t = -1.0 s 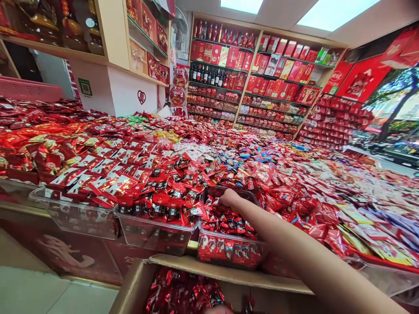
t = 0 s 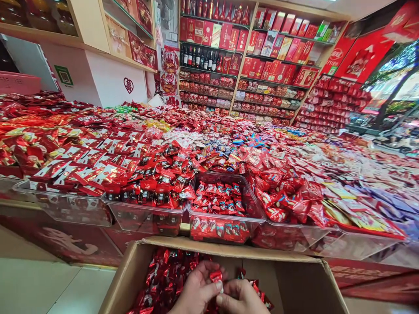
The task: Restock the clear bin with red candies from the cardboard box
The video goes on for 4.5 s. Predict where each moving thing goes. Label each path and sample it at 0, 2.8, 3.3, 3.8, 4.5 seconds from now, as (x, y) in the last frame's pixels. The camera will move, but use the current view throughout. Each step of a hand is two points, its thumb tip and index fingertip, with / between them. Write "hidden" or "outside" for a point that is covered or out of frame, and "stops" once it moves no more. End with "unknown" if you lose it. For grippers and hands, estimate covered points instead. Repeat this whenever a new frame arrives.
red wrapped candy: (216, 278) (206, 175) hidden hidden hidden
right hand: (215, 297)/(221, 304) (207, 184)/(206, 183) unknown

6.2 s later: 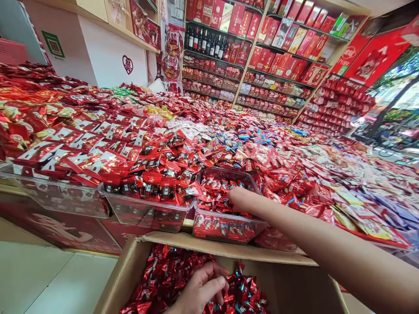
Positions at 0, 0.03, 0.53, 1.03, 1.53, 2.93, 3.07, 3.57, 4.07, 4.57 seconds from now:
red wrapped candy: hidden hidden (225, 274) (227, 277) (266, 234) hidden hidden hidden hidden hidden
left hand: (223, 278)/(228, 276) (222, 276)/(228, 275) (231, 280)/(226, 258) (226, 269)/(228, 262) (230, 281)/(229, 281) (230, 289)/(228, 283) (230, 289)/(229, 283) (229, 291)/(229, 283) (222, 284)/(222, 282) (214, 274)/(214, 274)
right hand: (235, 205)/(234, 204) (235, 205)/(235, 204) (235, 296)/(239, 298) (233, 290)/(233, 298) (275, 233)/(268, 232) (230, 214)/(236, 215) (236, 217)/(239, 218) (237, 221)/(243, 220) (260, 273)/(251, 279) unknown

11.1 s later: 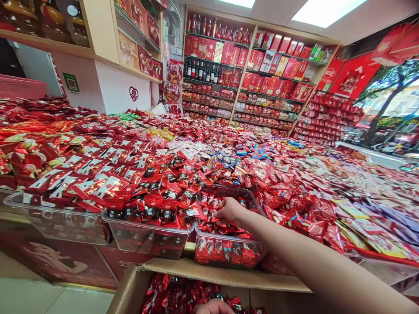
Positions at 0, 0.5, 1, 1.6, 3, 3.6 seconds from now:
red wrapped candy: hidden hidden outside (234, 308) hidden hidden
right hand: (213, 215)/(218, 207) (213, 213)/(218, 214) outside outside/(243, 311) (240, 238)/(235, 239) (242, 233)/(238, 236)

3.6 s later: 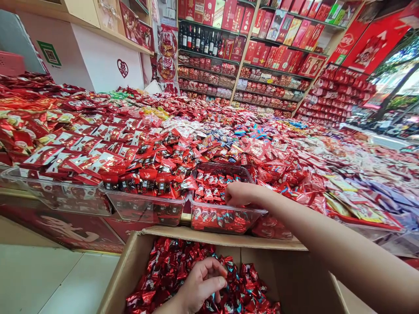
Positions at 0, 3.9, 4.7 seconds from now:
right hand: (232, 204)/(229, 207) (223, 200)/(223, 193) (214, 281)/(211, 278)

